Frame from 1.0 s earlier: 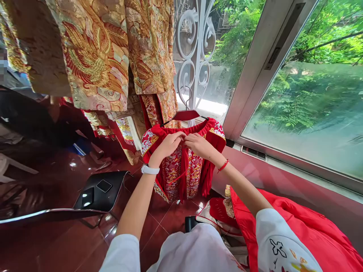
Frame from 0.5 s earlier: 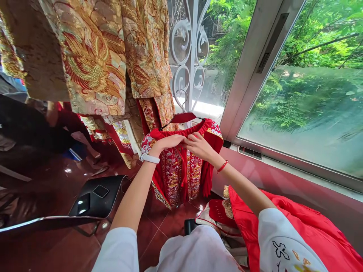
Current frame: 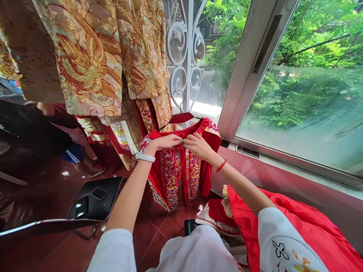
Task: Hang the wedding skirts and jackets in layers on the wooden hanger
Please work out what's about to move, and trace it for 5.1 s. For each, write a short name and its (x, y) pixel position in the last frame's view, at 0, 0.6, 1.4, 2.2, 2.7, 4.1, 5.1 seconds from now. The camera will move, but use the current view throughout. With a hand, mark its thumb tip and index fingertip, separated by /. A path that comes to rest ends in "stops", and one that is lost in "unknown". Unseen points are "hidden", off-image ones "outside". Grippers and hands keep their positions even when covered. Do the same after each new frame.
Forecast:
red embroidered drawstring skirt: (180, 168) (180, 168) (179, 167) (175, 163) (175, 164) (179, 165) (180, 163)
right hand: (184, 147)/(183, 149) (184, 146)/(183, 148) (186, 149)/(183, 150) (201, 134)/(197, 136) (196, 125)/(195, 132) (199, 135)/(193, 135) (199, 137)/(193, 133)

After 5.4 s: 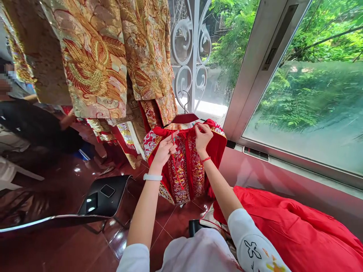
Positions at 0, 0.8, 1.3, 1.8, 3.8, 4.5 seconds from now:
left hand: (177, 142)/(180, 134) (178, 135)/(180, 136) (177, 135)/(175, 137) (175, 139)/(174, 143) (166, 128)/(161, 130) (158, 135)/(158, 126)
right hand: (196, 125)/(193, 125) (190, 132)/(186, 135) (198, 130)/(199, 135) (204, 133)/(202, 139) (202, 122)/(208, 124) (205, 127)/(205, 126)

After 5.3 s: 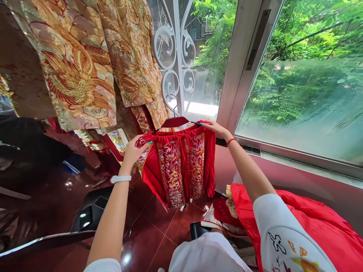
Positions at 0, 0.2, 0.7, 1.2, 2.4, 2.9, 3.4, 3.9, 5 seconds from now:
left hand: (148, 142)/(146, 136) (143, 142)/(145, 138) (141, 148)/(140, 141) (141, 149)/(140, 142) (147, 138)/(144, 132) (146, 133)/(149, 138) (143, 142)/(144, 138) (148, 158)/(130, 151) (199, 132)/(199, 129)
right hand: (201, 125)/(198, 126) (207, 131)/(202, 126) (209, 132)/(208, 126) (209, 132)/(208, 126) (211, 129)/(209, 125) (204, 122)/(201, 126) (208, 130)/(207, 126) (218, 153)/(216, 147) (213, 155)/(212, 160)

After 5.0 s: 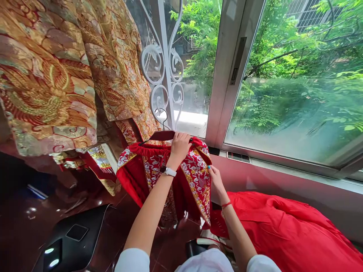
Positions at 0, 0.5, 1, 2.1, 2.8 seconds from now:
red embroidered drawstring skirt: (175, 181) (174, 186) (173, 184) (169, 187) (172, 185)
left hand: (191, 143)/(191, 140) (191, 143)/(191, 140) (191, 140)/(191, 139) (133, 153)/(128, 143) (126, 159)/(130, 149)
right hand: (207, 166)/(205, 171) (206, 160)/(208, 148) (210, 162)/(206, 151) (202, 153)/(202, 141) (207, 146)/(200, 138)

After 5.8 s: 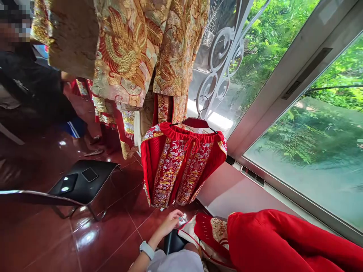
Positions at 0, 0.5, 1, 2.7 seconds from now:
red-lined wedding garment: hidden hidden (195, 235) (122, 240)

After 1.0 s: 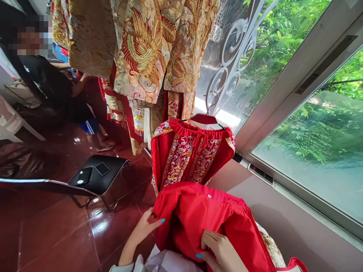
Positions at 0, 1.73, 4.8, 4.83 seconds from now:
red embroidered drawstring skirt: (189, 155) (189, 155) (204, 162) (203, 161)
red-lined wedding garment: (207, 223) (137, 224) (136, 154) (140, 154)
left hand: (163, 217)/(161, 208) (107, 222)/(112, 219) (154, 110)/(152, 108) (159, 112)/(158, 110)
right hand: (200, 249)/(203, 254) (194, 205)/(192, 203) (238, 149)/(231, 145) (237, 149)/(230, 145)

